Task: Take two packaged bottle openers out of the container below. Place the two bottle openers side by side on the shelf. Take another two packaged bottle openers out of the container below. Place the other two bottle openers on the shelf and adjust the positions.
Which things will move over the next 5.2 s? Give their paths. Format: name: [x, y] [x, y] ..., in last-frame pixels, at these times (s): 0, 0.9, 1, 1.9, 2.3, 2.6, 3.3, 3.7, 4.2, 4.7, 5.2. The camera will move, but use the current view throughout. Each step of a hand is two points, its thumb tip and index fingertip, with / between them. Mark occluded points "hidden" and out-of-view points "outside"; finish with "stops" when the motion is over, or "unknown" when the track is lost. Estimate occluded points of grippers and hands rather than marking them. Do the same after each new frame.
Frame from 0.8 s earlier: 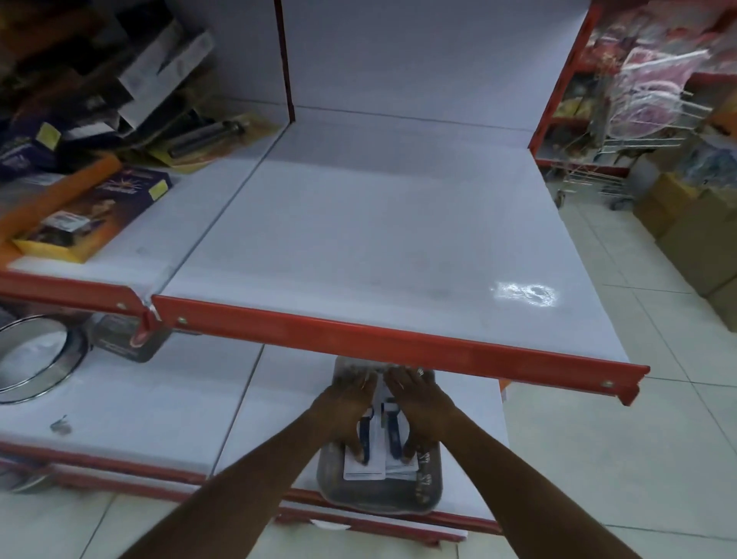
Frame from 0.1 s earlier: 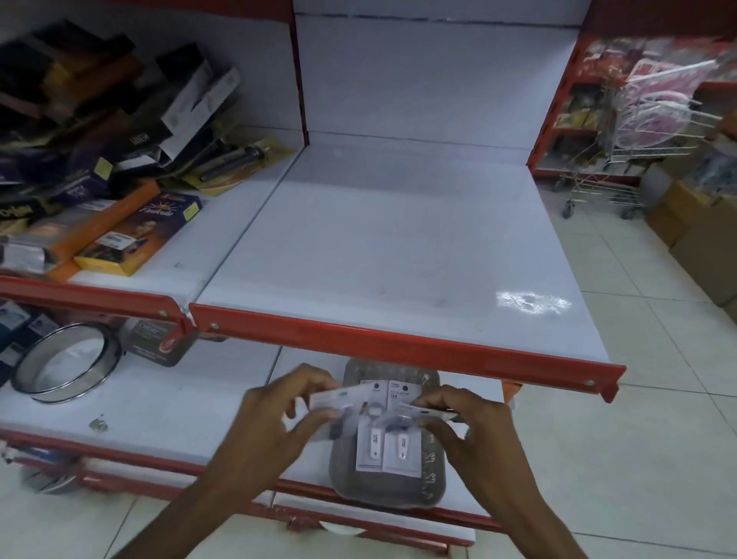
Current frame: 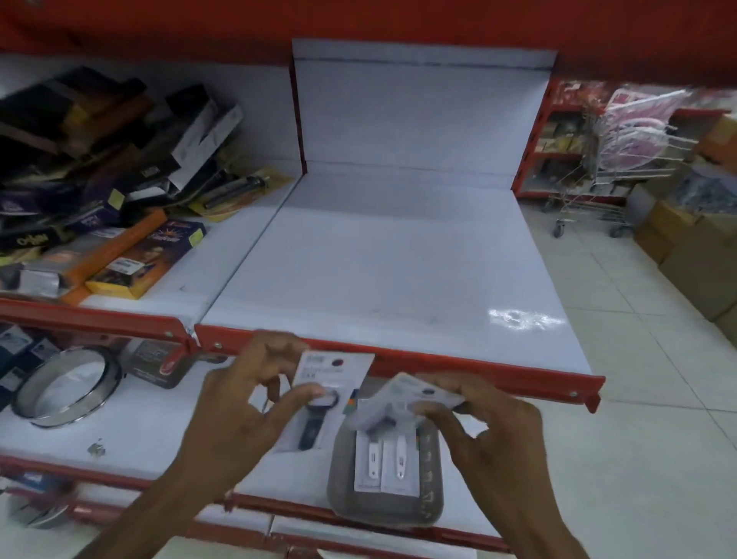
packaged dark-handled bottle opener: [320, 402] [351, 287] [349, 289] [353, 296] stops
packaged dark-handled bottle opener: [398, 403] [423, 293] [421, 295] [409, 306] stops
packaged white-handled bottle opener: [371, 454] [371, 454] [371, 454] [372, 434] [369, 442] [371, 444] [382, 367] [458, 283] [462, 301] [467, 314] [465, 314]
packaged white-handled bottle opener: [401, 455] [401, 455] [401, 455] [401, 436] [398, 444] [399, 447] [489, 365] [541, 289] [528, 313] [533, 326] [533, 327]
left hand: [323, 384]/[310, 355] [366, 287]/[361, 256] [364, 296]/[365, 269] [377, 450]/[382, 407] [383, 464]/[389, 378] [382, 462]/[389, 375] [377, 326]/[355, 288] [452, 243]/[439, 215] [462, 312]/[459, 257] [464, 342]/[467, 287] [450, 325]/[452, 263]
right hand: [419, 399]/[417, 380] [420, 290]/[427, 274] [418, 298]/[422, 287] [415, 440]/[405, 403] [388, 476]/[388, 386] [394, 466]/[392, 395] [505, 319]/[512, 293] [529, 228]/[523, 218] [504, 298]/[503, 273] [507, 320]/[507, 298] [504, 315]/[506, 286]

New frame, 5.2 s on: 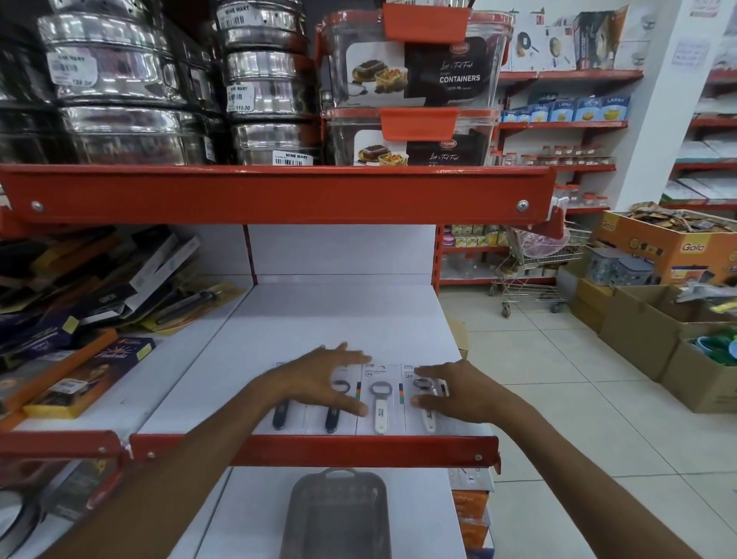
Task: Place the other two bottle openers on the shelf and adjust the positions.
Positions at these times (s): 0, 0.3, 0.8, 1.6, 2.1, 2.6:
packaged dark-handled bottle opener: [283, 406] [283, 404] [282, 406] [290, 399] [289, 400] [247, 403]
packaged white-handled bottle opener: [381, 401] [381, 400] [380, 401] [377, 402] [377, 401] [343, 407]
packaged white-handled bottle opener: [428, 403] [429, 406] [424, 402] [424, 403] [425, 402] [385, 408]
left hand: [366, 412]/[369, 357] [334, 424]/[338, 370] [330, 424]/[336, 369] [298, 430]/[313, 372] [306, 429]/[315, 369] [284, 299]/[277, 242]
right hand: [412, 397]/[415, 372] [390, 409]/[391, 383] [388, 411]/[389, 385] [388, 412]/[388, 385] [388, 413]/[389, 384] [346, 251]/[341, 202]

